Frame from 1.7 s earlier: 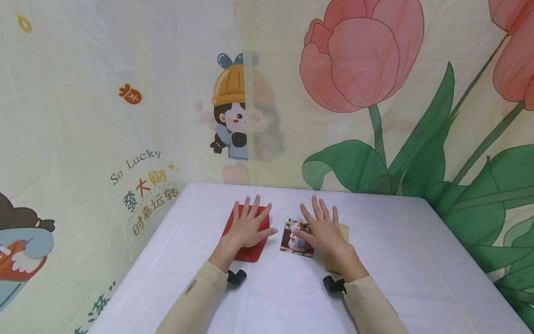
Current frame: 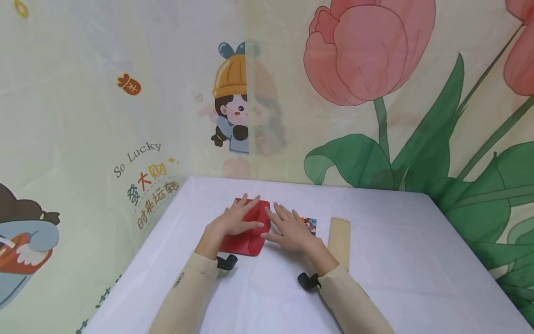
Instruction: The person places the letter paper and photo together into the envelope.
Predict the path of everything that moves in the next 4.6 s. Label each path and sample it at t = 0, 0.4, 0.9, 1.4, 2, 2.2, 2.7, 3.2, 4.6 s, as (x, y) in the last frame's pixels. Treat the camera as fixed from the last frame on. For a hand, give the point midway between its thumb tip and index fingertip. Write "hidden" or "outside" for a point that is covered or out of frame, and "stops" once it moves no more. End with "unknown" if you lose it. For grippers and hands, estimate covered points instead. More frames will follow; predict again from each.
left hand: (257, 213) (251, 224) (250, 236) (251, 240) (255, 241) (256, 243) (258, 236) stops
right hand: (262, 223) (253, 229) (254, 235) (256, 235) (260, 235) (262, 235) (263, 234) (264, 234) (279, 224)

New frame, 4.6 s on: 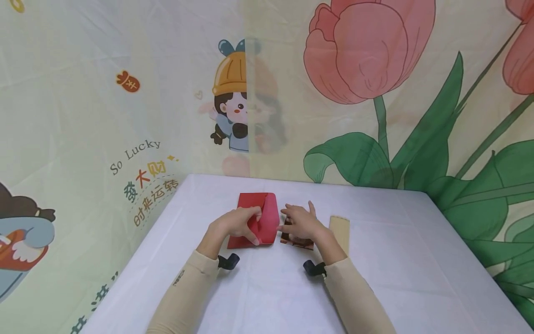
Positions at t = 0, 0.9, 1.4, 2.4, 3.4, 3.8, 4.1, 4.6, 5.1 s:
colorful photo: (298, 231) (298, 231) (299, 228) (294, 228) (295, 227) (295, 217) (294, 209) (278, 207) (276, 209)
right hand: (278, 222) (305, 229) (304, 227) (290, 229) (291, 225) (294, 217) (296, 208) (281, 208) (278, 209)

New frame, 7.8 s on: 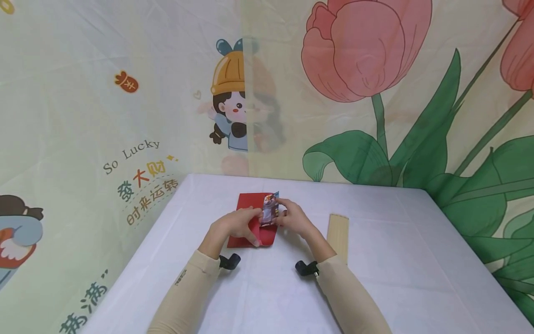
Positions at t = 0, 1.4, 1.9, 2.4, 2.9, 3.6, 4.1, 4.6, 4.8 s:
colorful photo: (268, 211) (264, 218) (263, 219) stops
right hand: (273, 210) (261, 218) (260, 221) (256, 225) (255, 227) (260, 219) (271, 205) (279, 205) (284, 204)

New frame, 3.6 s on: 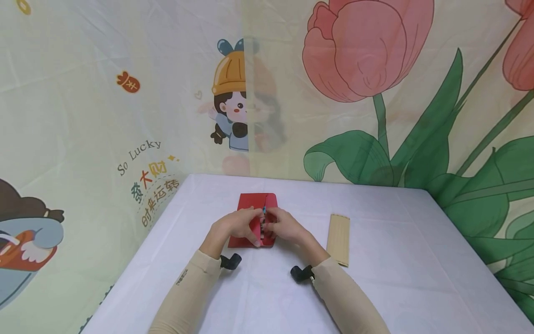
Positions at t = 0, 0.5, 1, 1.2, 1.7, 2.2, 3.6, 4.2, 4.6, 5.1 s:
right hand: (261, 219) (272, 205) (280, 205) (285, 204) (300, 199) (312, 201) (336, 219) (338, 221) (336, 221) (334, 216)

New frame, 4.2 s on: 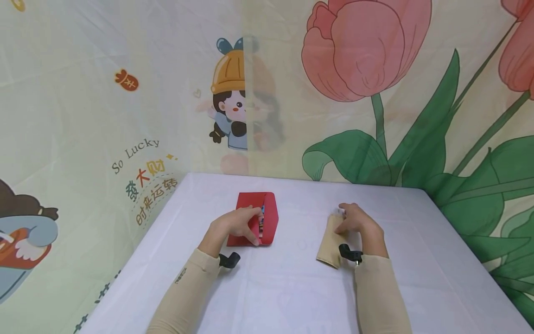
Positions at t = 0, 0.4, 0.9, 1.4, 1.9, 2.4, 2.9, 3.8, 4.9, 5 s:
folded tan letter paper: (333, 240) (329, 241) (328, 234) (325, 232) (323, 230) (327, 234) (323, 230) (313, 215) (278, 212) (278, 213)
right hand: (337, 220) (334, 220) (332, 215) (327, 215) (324, 210) (323, 211) (318, 215) (313, 209) (280, 208) (279, 210)

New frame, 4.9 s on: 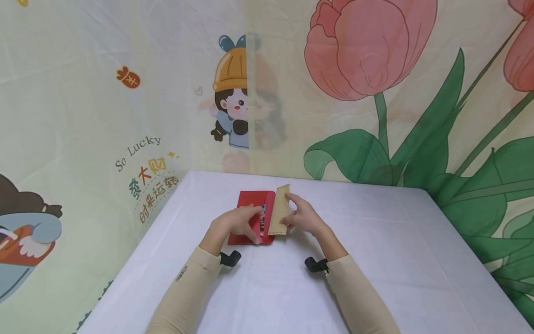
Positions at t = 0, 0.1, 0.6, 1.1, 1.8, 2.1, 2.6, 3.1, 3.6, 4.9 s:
folded tan letter paper: (279, 211) (279, 212) (272, 216) (274, 212) (270, 215) (270, 216) (268, 217) (265, 215) (264, 215) hidden
right hand: (282, 208) (280, 209) (274, 213) (276, 212) (272, 214) (271, 214) (268, 217) (261, 227) (261, 219) (275, 208)

